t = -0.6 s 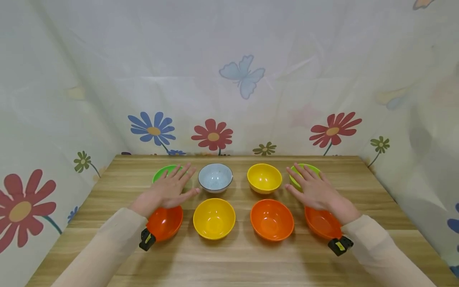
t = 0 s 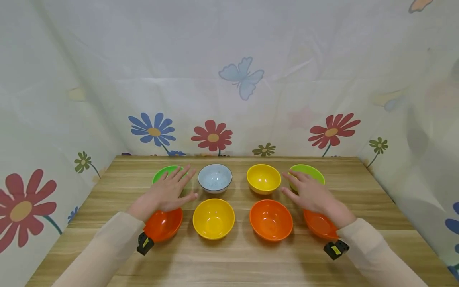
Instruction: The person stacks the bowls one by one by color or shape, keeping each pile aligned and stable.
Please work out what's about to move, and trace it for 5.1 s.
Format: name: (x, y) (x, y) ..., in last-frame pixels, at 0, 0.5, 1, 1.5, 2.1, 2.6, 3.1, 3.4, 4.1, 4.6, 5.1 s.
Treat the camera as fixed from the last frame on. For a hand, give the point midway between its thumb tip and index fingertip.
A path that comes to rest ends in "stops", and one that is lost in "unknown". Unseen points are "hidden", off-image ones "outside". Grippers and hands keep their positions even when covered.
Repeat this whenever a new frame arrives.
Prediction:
left hand: (201, 181) (198, 185) (192, 190) (185, 195) (176, 200) (171, 201) (166, 203) (166, 203) (164, 202) stops
right hand: (283, 180) (274, 185) (261, 188) (249, 192) (235, 197) (229, 198) (228, 201) (230, 204) stops

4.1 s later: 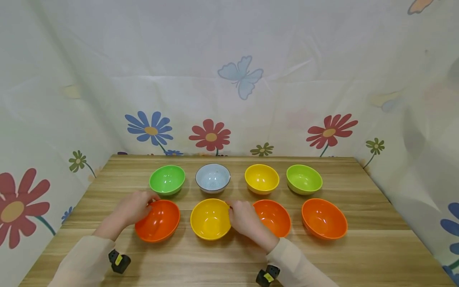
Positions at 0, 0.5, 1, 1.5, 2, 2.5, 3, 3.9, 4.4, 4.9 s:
red-orange plastic bowl: (158, 222) (157, 221) (157, 221) (156, 220) (159, 216) (165, 212) (178, 209) (204, 211) (207, 213) (208, 216)
left hand: (161, 202) (160, 202) (159, 203) (158, 202) (161, 196) (169, 192) (183, 188) (205, 190) (207, 193) (209, 195)

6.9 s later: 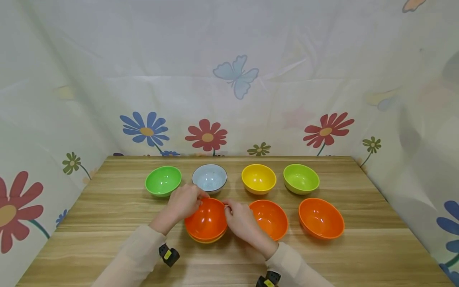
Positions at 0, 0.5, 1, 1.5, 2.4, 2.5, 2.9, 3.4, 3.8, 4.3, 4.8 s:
left hand: (208, 198) (208, 198) (208, 198) (208, 198) (203, 194) (200, 194) (192, 200) (191, 204) (194, 207) stops

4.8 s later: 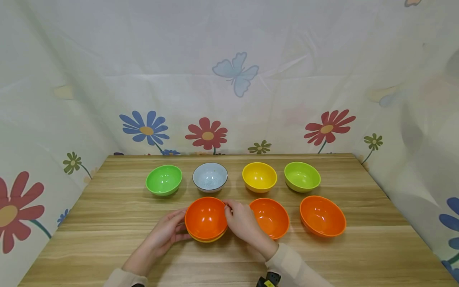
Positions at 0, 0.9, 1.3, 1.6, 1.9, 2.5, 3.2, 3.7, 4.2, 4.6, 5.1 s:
right hand: (227, 202) (226, 201) (224, 202) (225, 205) (227, 208) (239, 207) (262, 201) (271, 201) (276, 202) (277, 203) (280, 204)

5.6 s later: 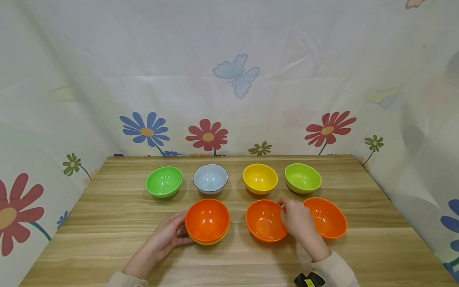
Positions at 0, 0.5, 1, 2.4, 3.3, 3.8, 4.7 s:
orange plastic bowl: (268, 221) (267, 221) (266, 220) (255, 211) (241, 203) (230, 203) (216, 210)
right hand: (282, 205) (282, 205) (280, 204) (267, 192) (254, 183) (244, 184) (231, 189)

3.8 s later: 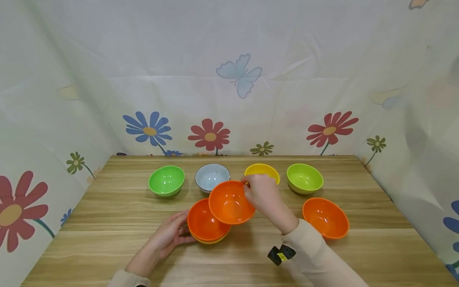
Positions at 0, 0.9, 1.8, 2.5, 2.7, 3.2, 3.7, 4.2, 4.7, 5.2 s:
orange plastic bowl: (232, 203) (218, 209) (211, 215) stops
right hand: (246, 183) (233, 188) (226, 193) (224, 194) stops

